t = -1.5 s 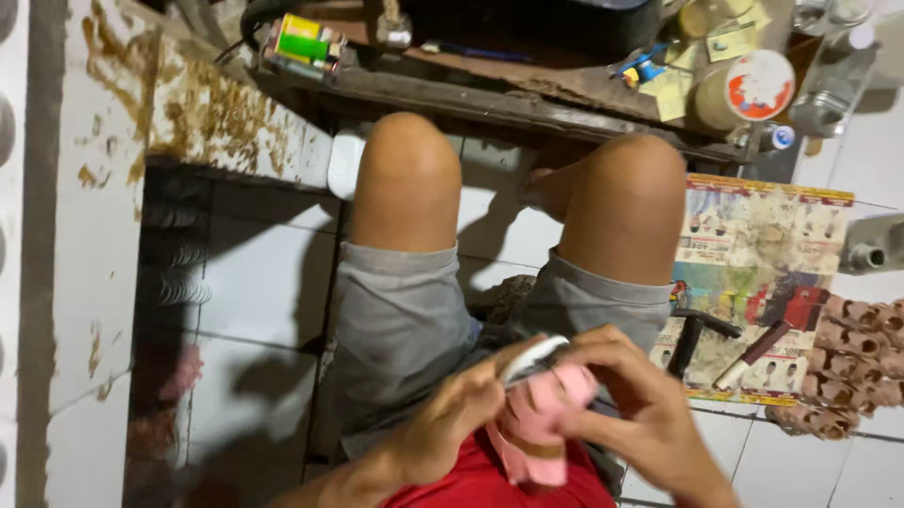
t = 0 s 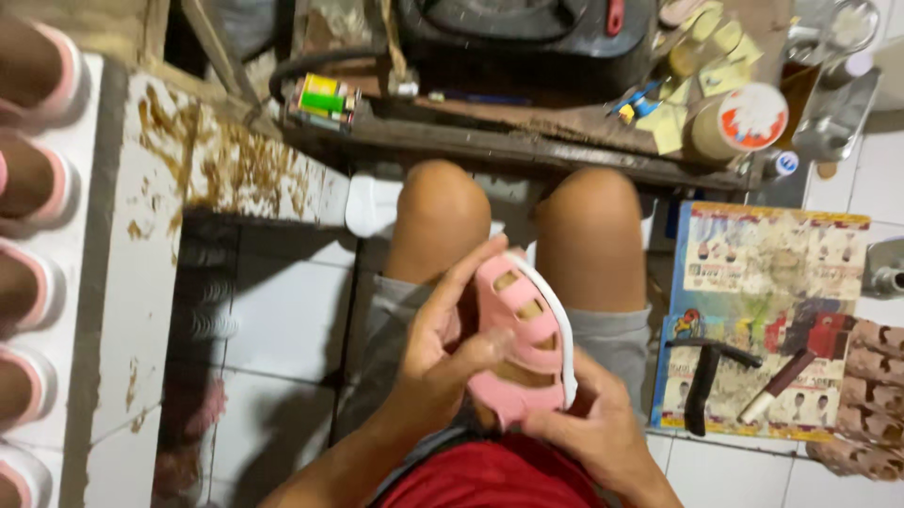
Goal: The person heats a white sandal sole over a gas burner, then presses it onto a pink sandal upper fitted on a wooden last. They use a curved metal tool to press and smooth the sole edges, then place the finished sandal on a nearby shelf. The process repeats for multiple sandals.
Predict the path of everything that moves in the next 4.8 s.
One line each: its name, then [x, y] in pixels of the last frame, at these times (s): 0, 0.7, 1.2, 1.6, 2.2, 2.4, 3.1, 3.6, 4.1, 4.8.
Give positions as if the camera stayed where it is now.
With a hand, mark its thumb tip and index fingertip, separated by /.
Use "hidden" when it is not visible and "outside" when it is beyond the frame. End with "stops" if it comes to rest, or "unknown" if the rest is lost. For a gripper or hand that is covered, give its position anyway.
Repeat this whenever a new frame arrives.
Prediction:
pink sandal with white sole on wooden last: [523, 339] [554, 209] [540, 287] [518, 343] [528, 381] [526, 356] [562, 377] [538, 338] stops
curved dark metal tool: [705, 361] [705, 361] [705, 361] [705, 361] [705, 361] [705, 361] [714, 361] [672, 325] [677, 370] [676, 419]
left hand: [498, 339]/[487, 257] [579, 241]/[570, 166] [558, 327]/[570, 269] [475, 297]/[516, 259] [530, 383]/[542, 315] [532, 365]/[529, 289] [589, 434]/[565, 314] [522, 312]/[551, 272] [517, 309]/[554, 273] [511, 295]/[544, 260]
right hand: [523, 424]/[524, 347] [587, 249]/[597, 202] [591, 293]/[531, 301] [540, 416]/[556, 328] [578, 355]/[572, 320] [575, 364]/[565, 317] [695, 354]/[716, 330] [605, 311]/[579, 294] [609, 359]/[589, 339] [621, 409]/[593, 385]

